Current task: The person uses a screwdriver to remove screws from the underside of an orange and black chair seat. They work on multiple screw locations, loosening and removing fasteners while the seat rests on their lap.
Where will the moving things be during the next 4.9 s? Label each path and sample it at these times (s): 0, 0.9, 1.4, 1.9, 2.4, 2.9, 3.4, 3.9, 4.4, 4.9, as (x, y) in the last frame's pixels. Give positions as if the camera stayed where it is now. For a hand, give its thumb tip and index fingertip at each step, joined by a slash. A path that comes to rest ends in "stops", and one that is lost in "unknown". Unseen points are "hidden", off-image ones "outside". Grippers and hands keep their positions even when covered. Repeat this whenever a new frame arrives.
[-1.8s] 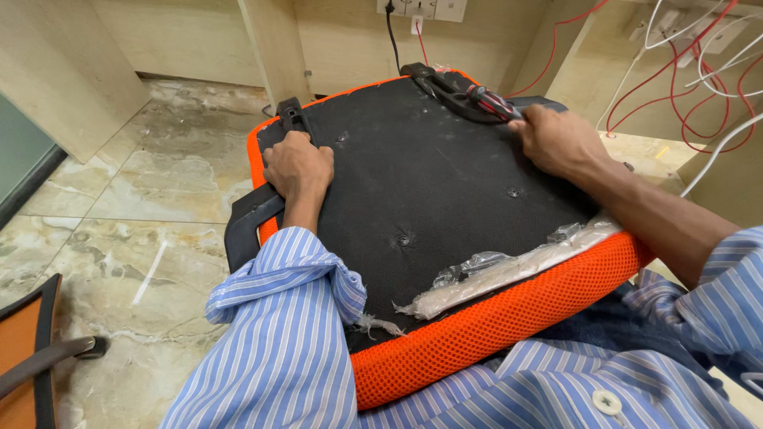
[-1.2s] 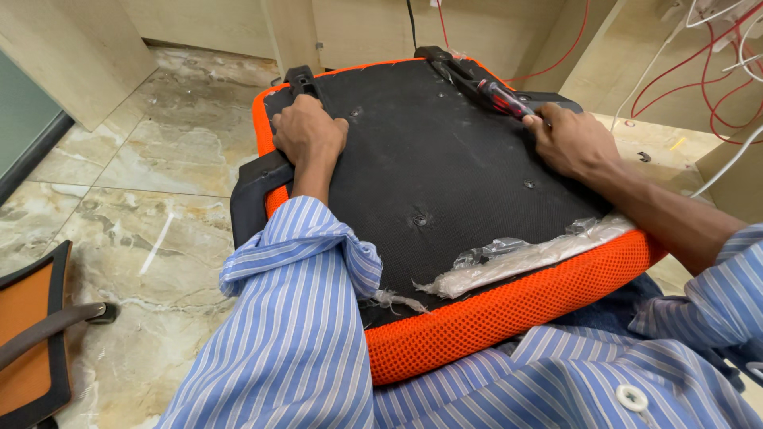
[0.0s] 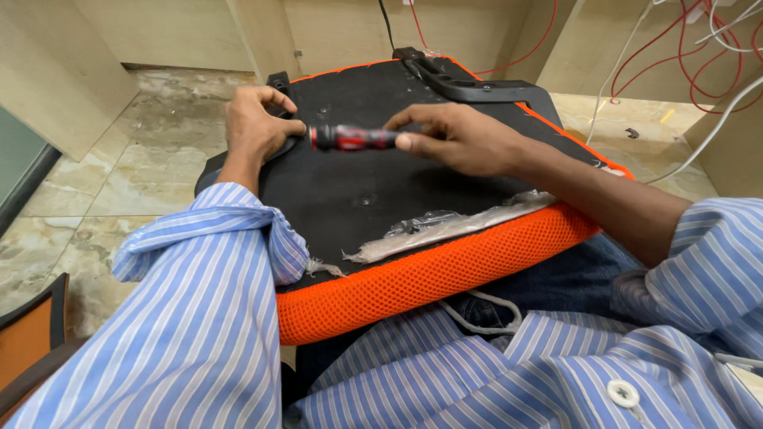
red and black screwdriver: (381, 139) (370, 154) (385, 120) (426, 167) (424, 161) (452, 87) (430, 102) (452, 95) (457, 92) (432, 113)
left hand: (303, 128)/(288, 111) (296, 145)/(287, 124) (298, 140)/(283, 120) (296, 145)/(279, 122) (297, 145)/(280, 126) (332, 174)/(338, 151) (338, 169)/(339, 151) (336, 172)/(337, 152) (335, 172)/(335, 148) (333, 166)/(334, 149)
right hand: (400, 144)/(390, 131) (387, 164)/(371, 140) (406, 130)/(402, 116) (444, 173)/(435, 156) (439, 173)/(434, 152) (452, 95)/(445, 106) (405, 138)/(410, 116) (426, 113)/(434, 99) (429, 118)/(437, 85) (408, 154)/(406, 131)

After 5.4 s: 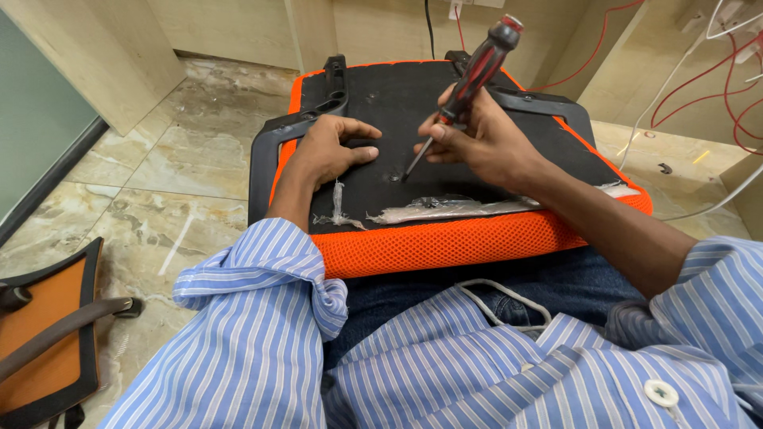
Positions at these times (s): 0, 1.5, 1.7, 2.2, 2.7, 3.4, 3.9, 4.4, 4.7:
red and black screwdriver: (460, 98) (398, 82) (408, 77) (411, 71) (413, 77) (417, 83) (415, 84) (410, 77) (423, 81)
left hand: (376, 156)/(378, 135) (393, 173)/(393, 165) (397, 176)/(397, 166) (401, 176)/(400, 166) (403, 177)/(401, 166) (407, 181)/(406, 168) (408, 183)/(406, 170) (403, 180)/(400, 168) (408, 180)/(410, 166)
right hand: (435, 128)/(441, 102) (380, 121)/(403, 71) (381, 65)/(418, 23) (390, 63)/outside (386, 55)/(420, 1) (385, 54)/(416, 35) (389, 72)/(410, 43) (376, 41)/(417, 20) (392, 17)/(411, 50)

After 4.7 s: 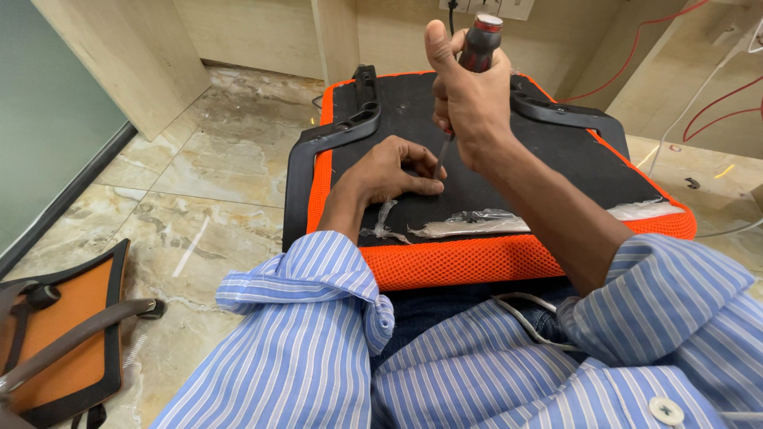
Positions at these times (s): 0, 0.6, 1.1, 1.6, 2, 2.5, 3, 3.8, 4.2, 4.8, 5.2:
red and black screwdriver: (463, 95) (443, 93) (447, 94) (451, 93) (439, 96) (438, 98) (423, 99) (461, 98) (448, 95) stops
right hand: (435, 31)/(451, 63) (393, 75)/(462, 22) (414, 78)/outside (438, 110)/(480, 43) (414, 124)/(461, 54) (412, 126)/(451, 69) (443, 117)/(461, 59) (431, 117)/(456, 84) (433, 117)/(465, 60) (432, 114)/(457, 72) (439, 117)/(454, 69)

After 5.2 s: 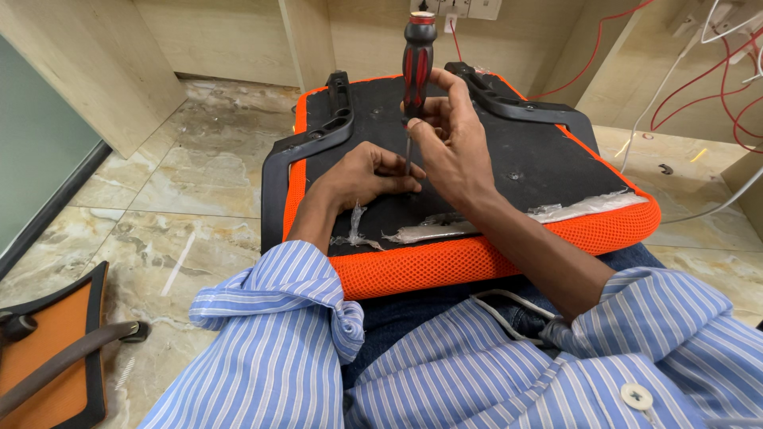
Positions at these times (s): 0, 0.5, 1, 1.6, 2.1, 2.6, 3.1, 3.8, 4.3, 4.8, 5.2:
red and black screwdriver: (415, 95) (424, 99) (419, 102) (416, 95) (423, 97) (437, 112) (429, 107) (413, 98) (420, 98) (415, 99) (408, 105)
left hand: (417, 188)/(421, 180) (418, 187)/(424, 176) (416, 194)/(408, 185) (418, 183)/(421, 177) (415, 188)/(413, 179) (416, 194)/(406, 183) (421, 192)/(411, 182) (418, 191)/(418, 184) (414, 199)/(412, 186) (417, 201)/(408, 187) (413, 194)/(417, 187)
right hand: (411, 119)/(422, 73) (418, 132)/(432, 80) (404, 122)/(419, 88) (402, 114)/(421, 75) (417, 120)/(425, 76) (389, 136)/(417, 87) (387, 132)/(411, 85) (396, 127)/(411, 95) (407, 117)/(422, 80) (404, 125)/(424, 76) (385, 137)/(413, 93)

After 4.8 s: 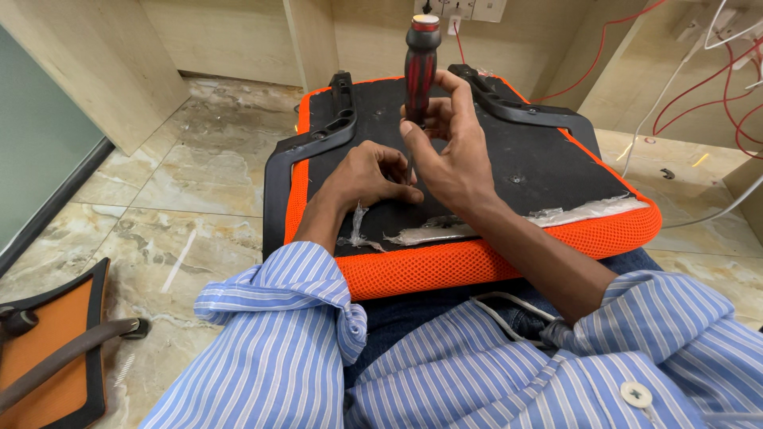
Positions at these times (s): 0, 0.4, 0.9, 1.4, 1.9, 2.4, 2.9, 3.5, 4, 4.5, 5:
red and black screwdriver: (417, 99) (411, 105) (433, 102) (433, 105) (439, 106) (418, 98) (424, 100) (428, 104) (424, 94) (432, 95) (419, 96)
left hand: (418, 202)/(410, 187) (415, 195)/(419, 187) (420, 193)/(409, 180) (417, 195)/(409, 182) (418, 185)/(426, 174) (419, 185)/(417, 178) (419, 190)/(402, 180) (418, 189)/(414, 177) (414, 196)/(416, 185) (421, 183)/(421, 178) (418, 191)/(397, 180)
right hand: (406, 125)/(427, 76) (387, 137)/(416, 92) (393, 128)/(416, 87) (402, 124)/(412, 94) (390, 134)/(426, 73) (403, 118)/(413, 94) (413, 121)/(432, 67) (389, 127)/(412, 82) (401, 111)/(422, 74) (416, 110)/(428, 78) (393, 124)/(410, 92)

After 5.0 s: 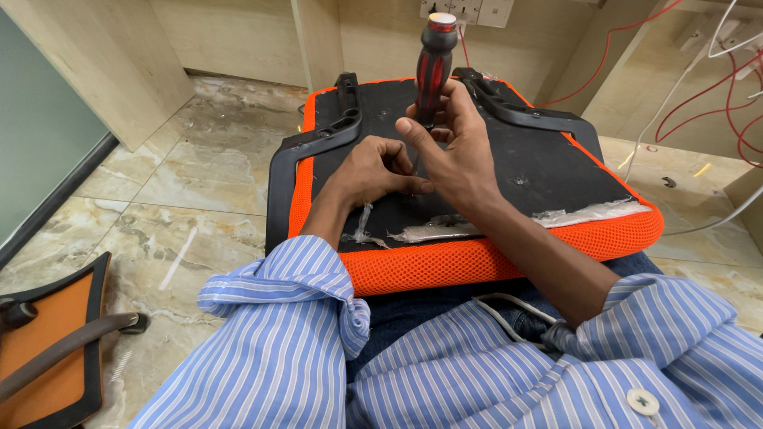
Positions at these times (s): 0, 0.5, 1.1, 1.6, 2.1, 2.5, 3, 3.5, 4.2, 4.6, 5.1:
left hand: (423, 192)/(403, 181) (421, 192)/(411, 180) (421, 185)/(420, 178) (426, 184)/(426, 176) (423, 189)/(415, 180) (422, 193)/(415, 184) (425, 184)/(427, 176) (427, 183)/(431, 173) (426, 180)/(435, 166) (423, 189)/(420, 177) (422, 187)/(420, 177)
right hand: (401, 125)/(419, 93) (403, 121)/(419, 83) (410, 117)/(427, 73) (415, 116)/(440, 69) (413, 117)/(429, 77) (405, 123)/(422, 92) (413, 115)/(435, 75) (405, 124)/(427, 79) (433, 111)/(439, 68) (406, 125)/(418, 88) (408, 120)/(426, 91)

